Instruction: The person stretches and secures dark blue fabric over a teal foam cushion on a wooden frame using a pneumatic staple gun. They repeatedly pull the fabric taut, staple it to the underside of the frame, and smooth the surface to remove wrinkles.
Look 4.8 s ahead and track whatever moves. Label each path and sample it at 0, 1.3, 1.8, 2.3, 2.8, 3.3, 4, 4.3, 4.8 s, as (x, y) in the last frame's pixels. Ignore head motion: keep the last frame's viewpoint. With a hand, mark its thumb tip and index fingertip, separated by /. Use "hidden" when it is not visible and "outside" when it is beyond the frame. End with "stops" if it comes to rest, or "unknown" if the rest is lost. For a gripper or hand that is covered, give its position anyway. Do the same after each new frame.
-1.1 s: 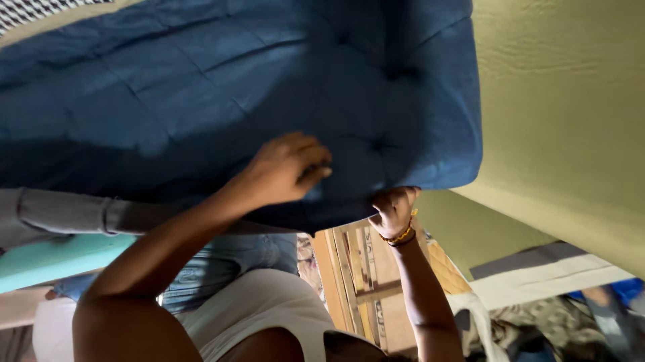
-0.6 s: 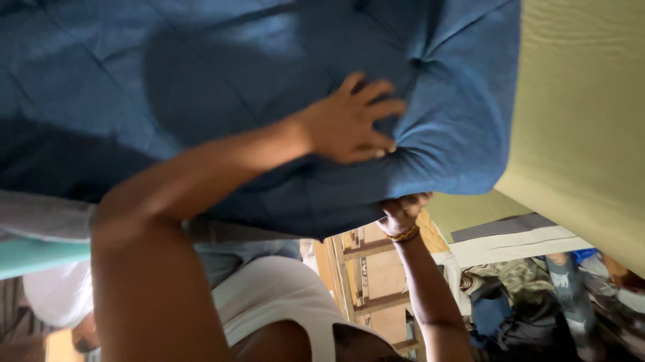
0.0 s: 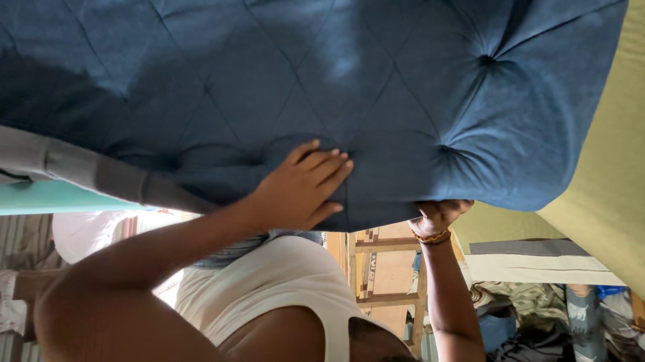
dark blue tufted upholstery fabric: (302, 106) (281, 80) (250, 80) (246, 100) (259, 117) (253, 144) (167, 134) (119, 163) (60, 235)
left hand: (339, 207)/(347, 165) (329, 180)/(338, 166) (336, 156)/(340, 131) (346, 168)/(341, 156) (333, 180)/(336, 177) (270, 212)/(246, 173) (214, 194)/(193, 188) (198, 189)/(190, 184) (34, 220)/(32, 216)
right hand: (404, 197)/(413, 204) (413, 171)/(417, 174) (428, 156)/(423, 158) (437, 150)/(428, 151) (434, 160)/(426, 162) (425, 175)/(415, 178) (380, 187)/(375, 182) (199, 201)/(160, 201) (116, 243)/(101, 248)

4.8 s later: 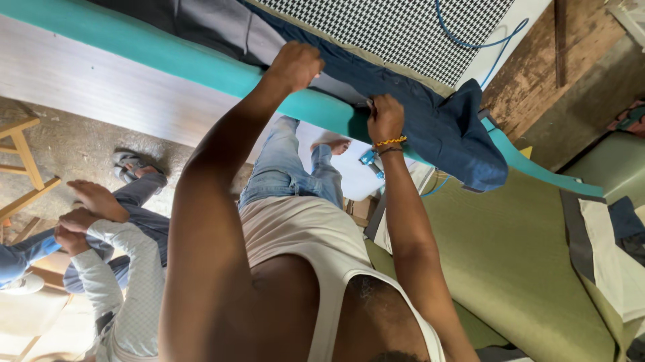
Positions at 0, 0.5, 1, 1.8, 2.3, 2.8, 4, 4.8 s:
dark blue tufted upholstery fabric: (358, 77) (324, 80) (310, 73) (314, 81) (324, 77) (340, 76) (336, 77) (329, 75)
left hand: (317, 73)/(321, 70) (292, 126)/(295, 123) (295, 130)/(296, 125) (297, 133)/(298, 131) (292, 132)/(295, 128) (345, 114)/(335, 98) (344, 117)/(336, 101) (347, 120)/(337, 103)
right hand: (370, 101)/(368, 95) (341, 140)/(340, 130) (346, 138)/(343, 130) (347, 145)/(345, 142) (345, 141)/(344, 133) (345, 137)/(343, 132) (346, 144)/(348, 136) (357, 118)/(364, 105)

